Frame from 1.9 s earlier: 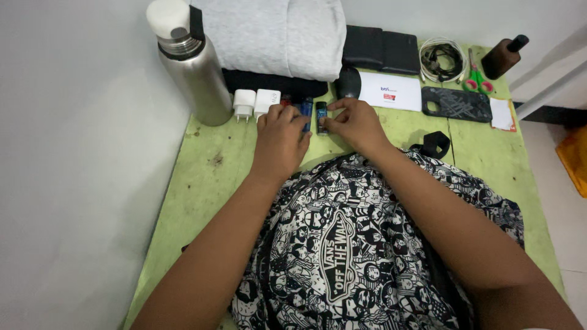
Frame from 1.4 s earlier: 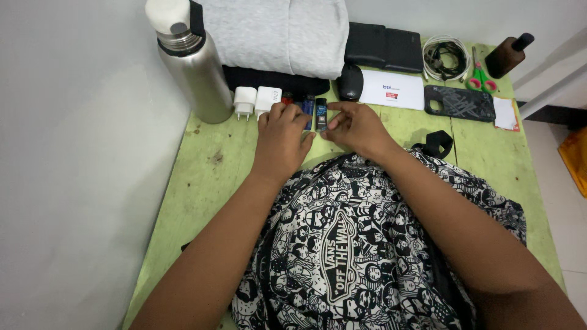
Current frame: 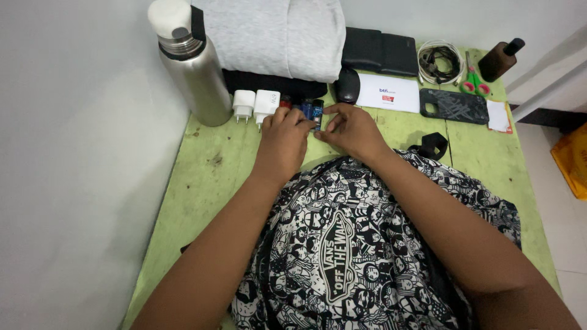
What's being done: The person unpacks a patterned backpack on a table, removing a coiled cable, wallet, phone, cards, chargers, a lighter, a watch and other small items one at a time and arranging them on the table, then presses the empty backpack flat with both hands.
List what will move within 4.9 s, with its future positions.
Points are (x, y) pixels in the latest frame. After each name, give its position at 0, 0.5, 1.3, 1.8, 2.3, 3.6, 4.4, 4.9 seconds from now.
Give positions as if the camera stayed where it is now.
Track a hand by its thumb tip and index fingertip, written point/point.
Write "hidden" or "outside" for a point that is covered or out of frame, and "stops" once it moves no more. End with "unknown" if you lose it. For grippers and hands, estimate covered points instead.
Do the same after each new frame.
black and white patterned backpack: (370, 257) (370, 257) (371, 258) (388, 265) (388, 264) (400, 271) stops
white-faced watch with black strap: hidden hidden hidden hidden hidden (455, 247) (453, 230) (483, 201)
left hand: (306, 137)/(314, 126) (309, 137)/(315, 126) (337, 139)/(341, 125) (466, 294)/(465, 280) (454, 302)/(452, 285) (472, 220)/(467, 194) (464, 203)/(466, 185) (477, 218)/(480, 187)
right hand: (319, 138)/(325, 116) (320, 138)/(326, 116) (443, 242)/(457, 248) (539, 221)/(495, 243) (528, 220)/(495, 243) (453, 243)/(463, 237) (445, 233)/(442, 225) (482, 203)/(483, 190)

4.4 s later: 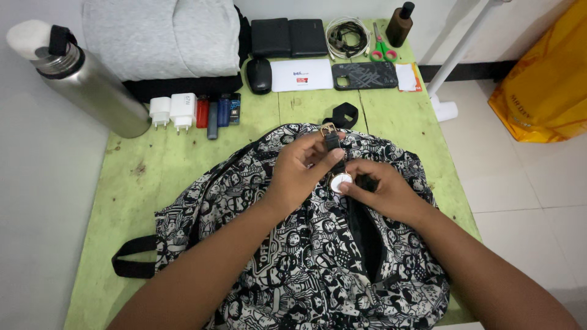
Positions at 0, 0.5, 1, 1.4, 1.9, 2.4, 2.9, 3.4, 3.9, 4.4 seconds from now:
white-faced watch with black strap: (341, 183) (369, 153) (394, 133) stops
silver nail clipper: hidden hidden hidden hidden hidden hidden hidden (334, 173) (330, 162) (270, 125)
left hand: (341, 156)/(344, 140) (350, 167)/(350, 139) (337, 209)/(326, 206) (346, 207)/(362, 185) (357, 229)/(355, 199) (356, 242)/(361, 233) (353, 230)/(351, 214) (332, 158)/(336, 145) (321, 146)/(324, 127) (257, 111)/(248, 95)
right hand: (342, 188)/(341, 182) (369, 154)/(371, 143) (396, 132)/(397, 128) (394, 131)/(396, 128) (395, 131)/(399, 128) (390, 135)/(399, 128) (391, 135)/(399, 127) (392, 137)/(400, 125) (369, 151)/(366, 145) (282, 140)/(285, 139)

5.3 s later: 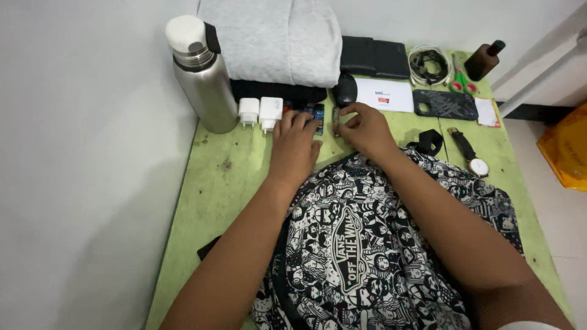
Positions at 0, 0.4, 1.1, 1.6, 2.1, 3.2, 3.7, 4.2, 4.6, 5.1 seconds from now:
black and white patterned backpack: (381, 252) (381, 252) (381, 252) (381, 252) (381, 252) (375, 252) (367, 252) stops
left hand: (319, 145)/(319, 123) (320, 146)/(319, 123) (321, 145)/(319, 123) (321, 146)/(319, 125) (321, 146)/(321, 126) (478, 298)/(472, 289) (471, 303)/(454, 278) (451, 264)/(451, 251) (491, 289)/(480, 271) (476, 306)/(488, 257)
right hand: (336, 128)/(341, 115) (337, 129)/(339, 115) (330, 138)/(335, 120) (328, 140)/(332, 122) (331, 138)/(338, 115) (503, 263)/(523, 272) (496, 264)/(518, 272) (502, 251)/(511, 267) (523, 258)/(530, 267) (526, 263)/(535, 277)

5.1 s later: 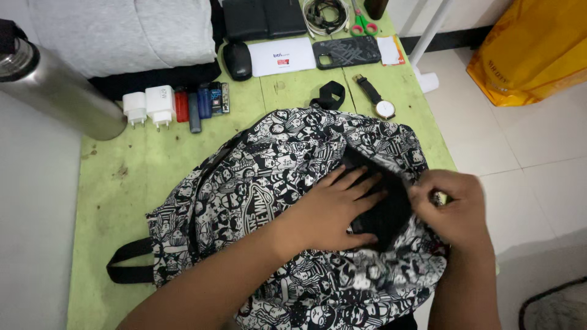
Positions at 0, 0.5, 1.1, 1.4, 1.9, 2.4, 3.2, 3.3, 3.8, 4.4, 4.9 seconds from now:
white-faced watch with black strap: (384, 109) (383, 108) (382, 100) (397, 89) (337, 111) (303, 70) stops
left hand: (372, 242)/(380, 193) (355, 187)/(347, 175) (329, 156)/(297, 120) (332, 149)/(306, 123) (301, 110)/(303, 102) (273, 79)/(263, 70) (269, 99)/(270, 77) (268, 100)/(271, 79) (272, 97)/(272, 85) (312, 101)/(300, 109) (384, 241)/(386, 223)
right hand: (409, 190)/(418, 201) (383, 110)/(403, 102) (380, 101)/(387, 106) (401, 84)/(390, 94) (331, 130)/(321, 101) (300, 78)/(299, 56) (302, 80)/(307, 69) (302, 80)/(308, 69) (307, 67)/(310, 49) (389, 174)/(406, 177) (393, 158)/(414, 169)

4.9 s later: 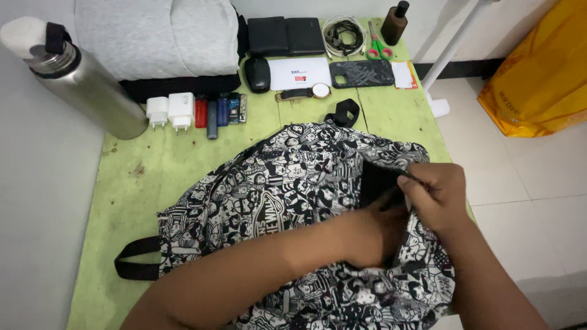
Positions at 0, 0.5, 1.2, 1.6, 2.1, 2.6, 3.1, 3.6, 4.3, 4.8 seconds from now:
black and white patterned backpack: (307, 229) (306, 227) (304, 230) (303, 230) (306, 228) (307, 228) (307, 230) (318, 231) (394, 199) (402, 199)
left hand: (390, 263)/(393, 245) (382, 238)/(389, 191) (341, 244)/(350, 214) (344, 257)/(349, 245) (360, 283)/(371, 263) (374, 264)/(372, 195) (344, 225)/(328, 165) (226, 215)/(188, 187) (310, 173)/(294, 157) (313, 161)/(303, 148)
right hand: (404, 180)/(424, 193) (401, 168)/(416, 185) (369, 196)/(393, 215) (372, 170)/(374, 168) (353, 177)/(356, 144) (362, 172)/(370, 134) (364, 166)/(383, 130) (335, 244)/(354, 196) (448, 193)/(447, 166) (348, 283)/(351, 233)

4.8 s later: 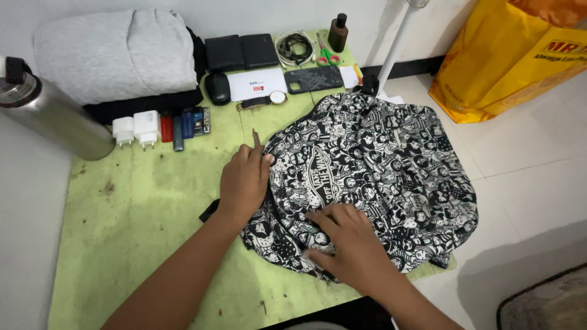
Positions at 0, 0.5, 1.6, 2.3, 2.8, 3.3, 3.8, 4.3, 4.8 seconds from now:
black and white patterned backpack: (360, 185) (355, 187) (355, 181) (351, 179) (350, 181) stops
left hand: (271, 158)/(262, 148) (317, 211)/(309, 161) (315, 214)/(307, 162) (310, 211)/(302, 162) stops
right hand: (307, 258)/(306, 214) (348, 212)/(338, 175) (348, 173)/(344, 131) (347, 233)/(340, 186) (371, 247)/(369, 203) (430, 183)/(437, 153) (425, 136)/(437, 115) (364, 130)/(357, 101) (397, 137)/(394, 118)

